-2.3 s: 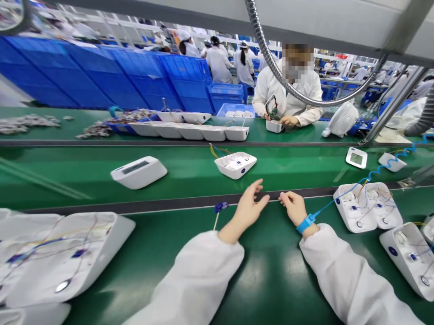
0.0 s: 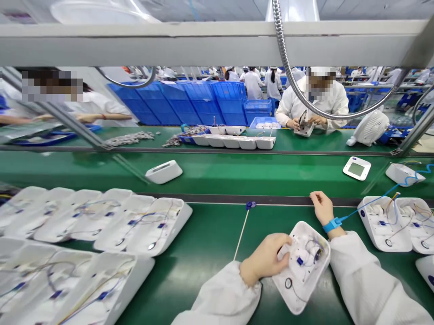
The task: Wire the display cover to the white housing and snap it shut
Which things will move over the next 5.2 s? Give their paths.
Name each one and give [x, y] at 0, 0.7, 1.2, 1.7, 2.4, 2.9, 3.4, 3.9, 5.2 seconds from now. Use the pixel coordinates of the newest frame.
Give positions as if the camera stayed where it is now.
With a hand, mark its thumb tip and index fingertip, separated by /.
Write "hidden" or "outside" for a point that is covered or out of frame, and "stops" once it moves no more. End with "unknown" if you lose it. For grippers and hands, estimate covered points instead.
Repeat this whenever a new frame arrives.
white plastic housing with wires: [302, 266] [297, 259] [300, 258] [300, 256] [284, 256] stops
white display cover with circuit board: [357, 168] [345, 167] [341, 167] [324, 177] [191, 263] [222, 252] [240, 251] [239, 252] [252, 251]
left hand: [286, 256]/[292, 249] [289, 236]/[296, 241] [287, 237]/[296, 237] [287, 235]/[291, 234] [249, 232]/[274, 213] [263, 264]/[285, 230] [270, 276]/[289, 242] [273, 280]/[287, 239] [279, 285]/[295, 250]

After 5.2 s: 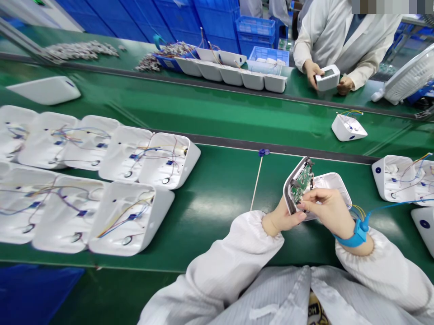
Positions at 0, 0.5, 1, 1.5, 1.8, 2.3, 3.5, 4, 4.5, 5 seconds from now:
white display cover with circuit board: [299, 188] [297, 187] [296, 187] [299, 187] [307, 191] hidden [294, 185] [297, 186] [302, 188] [308, 193]
right hand: [297, 203]/[300, 205] [302, 199]/[300, 202] [302, 196]/[300, 202] [304, 194]/[305, 192] [305, 195]/[303, 173] [352, 227]/[352, 202] [311, 180]/[312, 183] [307, 185]/[311, 191] [309, 189]/[316, 161] [313, 195]/[324, 160]

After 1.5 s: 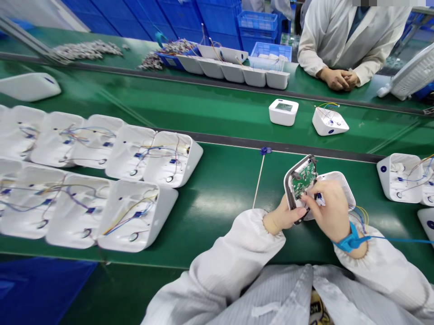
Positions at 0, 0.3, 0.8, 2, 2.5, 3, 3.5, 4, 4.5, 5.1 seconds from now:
white display cover with circuit board: [301, 186] [309, 190] hidden [296, 184] [299, 185] [305, 187] [311, 192] [321, 184] [312, 188] [306, 186]
right hand: [306, 193]/[307, 192] [308, 194]/[306, 172] [356, 228]/[356, 202] [313, 179]/[315, 182] [310, 184]/[313, 190] [311, 188]/[319, 160] [316, 195]/[328, 159] [318, 197]/[315, 205] [316, 178]/[318, 173] [311, 186]/[313, 190]

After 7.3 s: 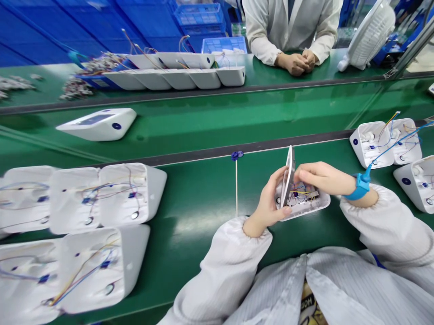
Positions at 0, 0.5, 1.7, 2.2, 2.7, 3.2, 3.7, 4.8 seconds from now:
white plastic housing with wires: [304, 195] [304, 195] [304, 195] [304, 195] [304, 195] [304, 195] [309, 192] [285, 190]
white display cover with circuit board: [287, 181] [289, 181] [308, 183] [298, 178] [311, 186] [314, 190] [317, 185] [287, 184]
left hand: [292, 213]/[287, 168] [294, 217]/[287, 170] [298, 215]/[287, 174] [288, 209]/[281, 173] [299, 218]/[292, 180] [299, 221]/[302, 186] [306, 217]/[302, 175] [274, 156]/[265, 144]
right hand: [294, 180]/[298, 183] [303, 184]/[296, 186] [299, 181]/[298, 178] [295, 186]/[295, 186] [299, 179]/[295, 180] [314, 154]/[308, 153] [315, 154]/[305, 159] [299, 182]/[292, 161]

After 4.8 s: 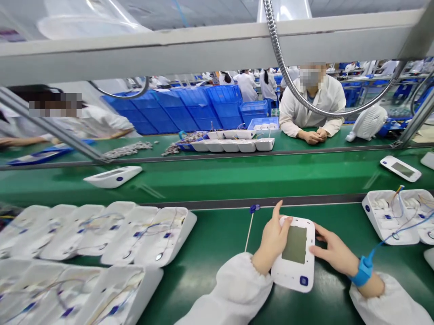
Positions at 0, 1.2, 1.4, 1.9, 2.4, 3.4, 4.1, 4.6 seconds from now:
white plastic housing with wires: [294, 257] [312, 285] stops
white display cover with circuit board: [294, 252] [312, 279] stops
left hand: [288, 216]/[281, 203] [326, 292]/[314, 230] [328, 310]/[321, 240] [341, 322]/[326, 246] [337, 316]/[329, 248] outside/[329, 245] [335, 317]/[330, 247] [338, 317]/[331, 249]
right hand: [310, 249]/[304, 222] [332, 249]/[347, 267] [315, 271]/[314, 242] outside/[294, 263] [304, 298]/[293, 249] [299, 267]/[294, 225] [299, 265]/[294, 229] [302, 267]/[296, 230]

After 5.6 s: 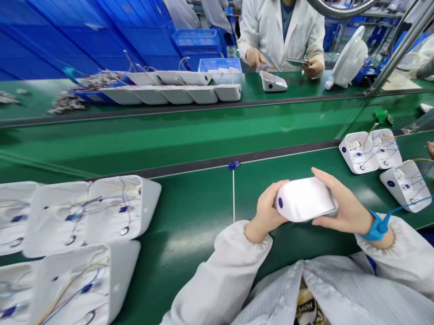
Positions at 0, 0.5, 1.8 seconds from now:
white plastic housing with wires: [305, 200] [301, 201] [299, 182]
white display cover with circuit board: [311, 213] [302, 217] [301, 198]
left hand: [304, 217]/[290, 183] [307, 219]/[298, 179] [292, 208]/[276, 171]
right hand: [312, 224]/[313, 178] [302, 220]/[300, 201] [311, 194]/[310, 178]

